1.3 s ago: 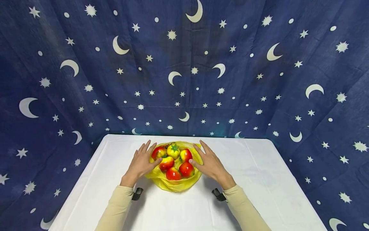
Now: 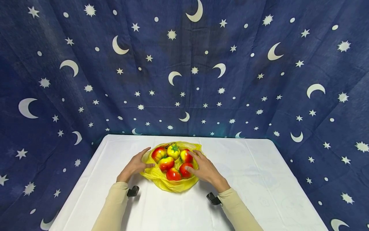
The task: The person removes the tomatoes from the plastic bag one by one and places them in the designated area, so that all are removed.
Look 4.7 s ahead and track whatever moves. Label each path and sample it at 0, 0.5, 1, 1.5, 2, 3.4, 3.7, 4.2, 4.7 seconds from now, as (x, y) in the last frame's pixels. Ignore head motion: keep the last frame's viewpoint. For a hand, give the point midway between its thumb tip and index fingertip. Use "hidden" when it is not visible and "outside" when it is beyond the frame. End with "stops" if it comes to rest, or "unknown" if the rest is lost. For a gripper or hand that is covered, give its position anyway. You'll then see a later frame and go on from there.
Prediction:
red and yellow tomato: (186, 170) (186, 170) (186, 170) (186, 169) (186, 171) (195, 156) (198, 153) (205, 151) (209, 149)
right hand: (188, 161) (187, 163) (187, 166) (184, 170) (184, 172) (195, 157) (198, 154) (204, 151) (210, 149)

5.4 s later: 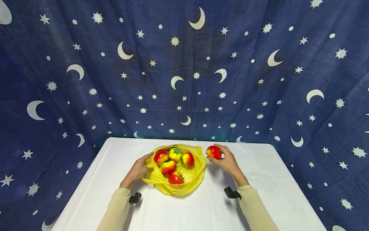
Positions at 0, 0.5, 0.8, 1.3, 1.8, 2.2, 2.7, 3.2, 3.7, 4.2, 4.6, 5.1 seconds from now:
right hand: (213, 152) (216, 153) (216, 152) (217, 151) (217, 150) (218, 151) (218, 152) (218, 152) (217, 148) (215, 146) (212, 147) (205, 152)

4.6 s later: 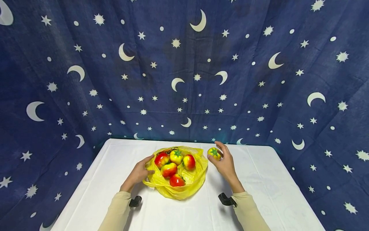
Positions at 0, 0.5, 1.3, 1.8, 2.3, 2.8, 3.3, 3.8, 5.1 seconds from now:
red and yellow tomato: (177, 181) (177, 181) (177, 181) (177, 181) (177, 181) (176, 181) (176, 181) (177, 181) (179, 173)
right hand: (213, 149) (205, 154) (188, 165) (180, 172) (178, 176) (177, 179) (176, 181) (176, 182) (178, 174)

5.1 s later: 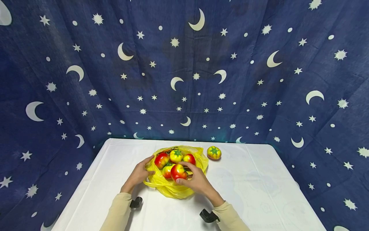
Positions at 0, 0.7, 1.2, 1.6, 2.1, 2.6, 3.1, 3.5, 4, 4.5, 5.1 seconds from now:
red and yellow tomato: (179, 172) (186, 166) (190, 165) (196, 162) (201, 161) (207, 159) (213, 158) (219, 157) (224, 154) (228, 153) (231, 152)
right hand: (178, 173) (185, 167) (190, 165) (196, 163) (203, 161) (208, 159) (213, 157) (218, 156) (224, 154) (228, 152) (232, 151)

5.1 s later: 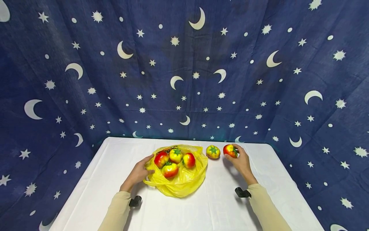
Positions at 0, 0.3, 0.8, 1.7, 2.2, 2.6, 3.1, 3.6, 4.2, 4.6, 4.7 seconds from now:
right hand: (231, 150) (232, 151) (231, 151) (231, 152) (230, 153) (230, 153) (231, 153) (232, 152) (227, 145) (221, 142) (218, 143)

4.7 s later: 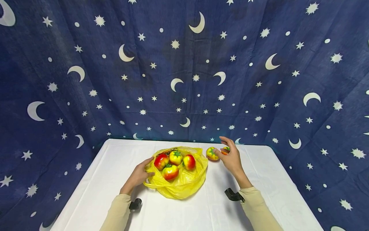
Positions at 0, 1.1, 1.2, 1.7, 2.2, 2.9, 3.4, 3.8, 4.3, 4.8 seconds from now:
right hand: (218, 144) (197, 158) (196, 159) (191, 160) (189, 161) stops

